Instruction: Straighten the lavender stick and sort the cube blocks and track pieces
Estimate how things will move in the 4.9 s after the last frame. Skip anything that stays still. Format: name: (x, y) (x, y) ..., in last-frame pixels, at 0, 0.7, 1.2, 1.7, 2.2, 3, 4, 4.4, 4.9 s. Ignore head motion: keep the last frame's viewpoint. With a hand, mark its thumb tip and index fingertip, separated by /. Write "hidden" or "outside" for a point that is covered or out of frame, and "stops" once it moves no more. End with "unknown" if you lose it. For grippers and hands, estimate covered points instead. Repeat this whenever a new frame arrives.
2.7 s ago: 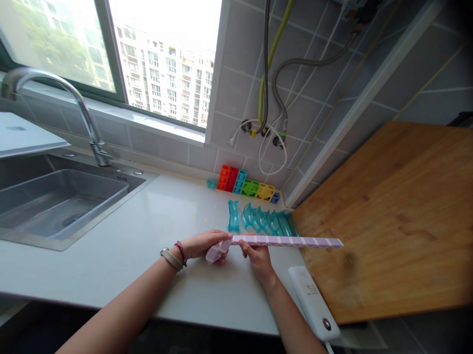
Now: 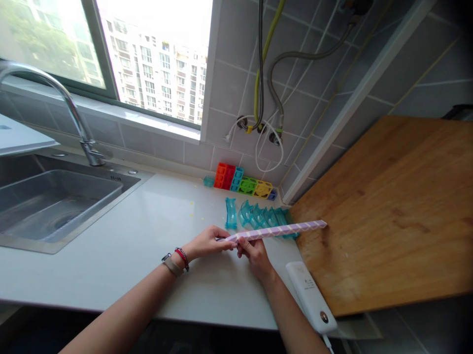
lavender snake puzzle stick: (265, 233) (262, 232) (264, 234) (263, 234) (263, 235) (262, 235) (249, 213) (256, 215) (260, 217)
left hand: (237, 245)/(231, 251) (234, 245)/(228, 236) (233, 246)/(226, 235) (230, 239)/(231, 230) (223, 228)/(229, 230) (228, 242)/(226, 233) (219, 221)/(218, 219) (222, 223)/(218, 218) (227, 226)/(220, 216)
right hand: (241, 238)/(238, 243) (244, 237)/(238, 240) (239, 243)/(233, 238) (239, 245)/(232, 238) (238, 248)/(231, 239) (236, 247)/(232, 240) (227, 222)/(225, 223) (227, 222)/(227, 225) (229, 220)/(229, 226)

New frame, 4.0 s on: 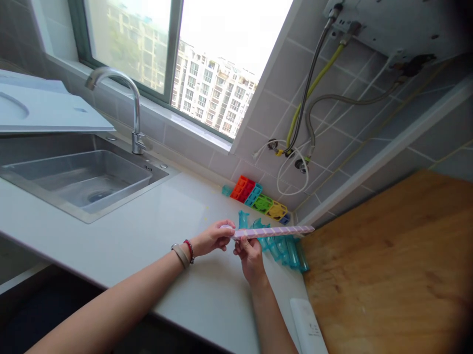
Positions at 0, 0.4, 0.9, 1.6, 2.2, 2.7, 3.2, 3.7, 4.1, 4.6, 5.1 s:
lavender snake puzzle stick: (266, 232) (272, 236) (275, 240) (270, 236) (280, 250) (280, 244) (272, 238) (273, 247) (276, 248) (280, 250) (276, 250)
left hand: (235, 232)/(233, 230) (238, 235)/(233, 229) (242, 239)/(235, 227) (240, 235)/(237, 226) (240, 231)/(236, 231) (241, 237)/(237, 235) (240, 236)/(236, 236) (234, 222)/(233, 234) stops

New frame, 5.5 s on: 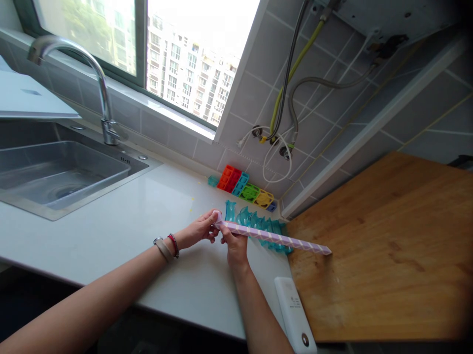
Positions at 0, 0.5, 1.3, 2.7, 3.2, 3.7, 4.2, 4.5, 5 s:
lavender snake puzzle stick: (262, 235) (260, 235) (260, 242) (263, 237) (272, 224) (263, 225) (268, 225) (269, 225) (272, 221)
left hand: (218, 213)/(220, 220) (213, 207)/(217, 225) (208, 205)/(214, 223) (208, 207)/(212, 223) (221, 216)/(215, 227) (218, 211)/(210, 227) (217, 210)/(215, 224) (217, 213)/(217, 219) (224, 223)/(222, 215)
right hand: (223, 225)/(220, 225) (221, 225)/(218, 226) (215, 228)/(216, 227) (220, 225)/(217, 230) (227, 223)/(225, 225) (219, 226)/(217, 227) (223, 224)/(220, 225) (225, 222)/(223, 224) (230, 220)/(228, 220)

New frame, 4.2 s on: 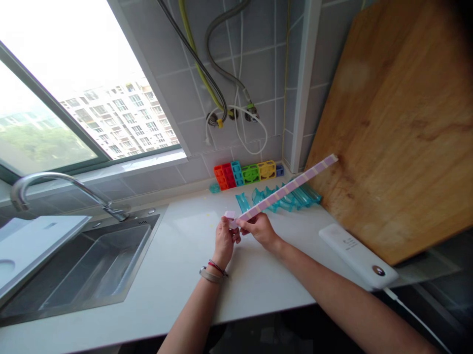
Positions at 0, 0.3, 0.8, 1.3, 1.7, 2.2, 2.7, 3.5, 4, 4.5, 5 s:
lavender snake puzzle stick: (278, 195) (278, 194) (280, 188) (285, 186) (286, 184) (285, 183) (296, 200) (304, 224) (311, 244) (315, 237) (316, 234)
left hand: (224, 216)/(234, 225) (226, 218)/(232, 221) (239, 221)/(236, 214) (238, 219)/(234, 214) (237, 218)/(234, 214) (237, 219)/(235, 216) (227, 214)/(232, 216) (232, 216)/(229, 213) stops
right hand: (237, 223)/(238, 224) (237, 221)/(238, 221) (241, 215)/(242, 215) (242, 213)/(245, 214) (240, 214)/(242, 215) (241, 214)/(244, 215) (239, 219)/(244, 214) (239, 221)/(238, 217) stops

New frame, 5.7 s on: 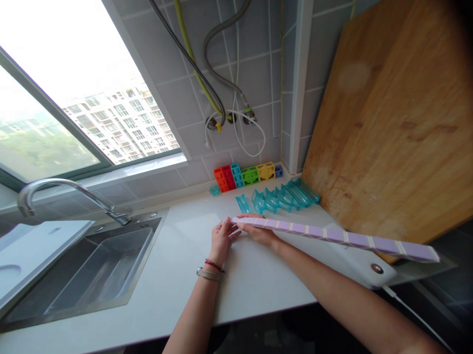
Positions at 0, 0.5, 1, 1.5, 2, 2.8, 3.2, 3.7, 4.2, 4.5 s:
lavender snake puzzle stick: (310, 231) (313, 219) (306, 218) (301, 236) (300, 230) (296, 223) (278, 223) (282, 226) (288, 226) (254, 206)
left hand: (231, 219)/(234, 223) (231, 218)/(235, 219) (223, 216)/(232, 215) (218, 215)/(226, 220) (220, 215)/(219, 233) (220, 216)/(216, 234) (214, 214)/(223, 215) (212, 216)/(224, 219) (223, 217)/(228, 218) (198, 216)/(202, 219)

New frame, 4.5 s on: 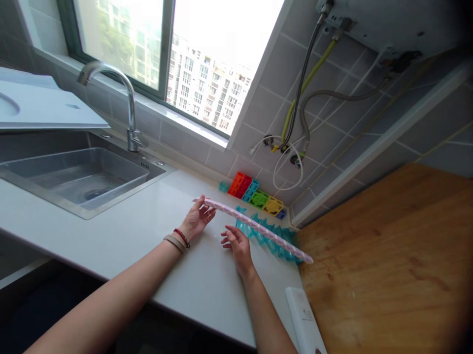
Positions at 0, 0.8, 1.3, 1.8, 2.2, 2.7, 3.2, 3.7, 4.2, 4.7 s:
lavender snake puzzle stick: (256, 226) (209, 188) (155, 224) (155, 232) (175, 216) (179, 197) (180, 193) (180, 196) (166, 205) (166, 205)
left hand: (206, 197)/(207, 202) (157, 206)/(155, 203) (90, 253)/(77, 250) (96, 273)/(102, 252) (167, 238)/(173, 223) (177, 213)/(178, 207) (182, 212)/(183, 203) (187, 208)/(182, 198) (217, 213)/(215, 209) (231, 223)/(234, 218)
right hand: (229, 233)/(226, 228) (224, 235)/(220, 235) (222, 236)/(217, 236) (220, 237)/(217, 239) (220, 237)/(216, 238) (219, 238)/(215, 239) (219, 238)/(216, 239) (219, 239)/(216, 239) (220, 239)/(216, 240) (220, 239)/(218, 246)

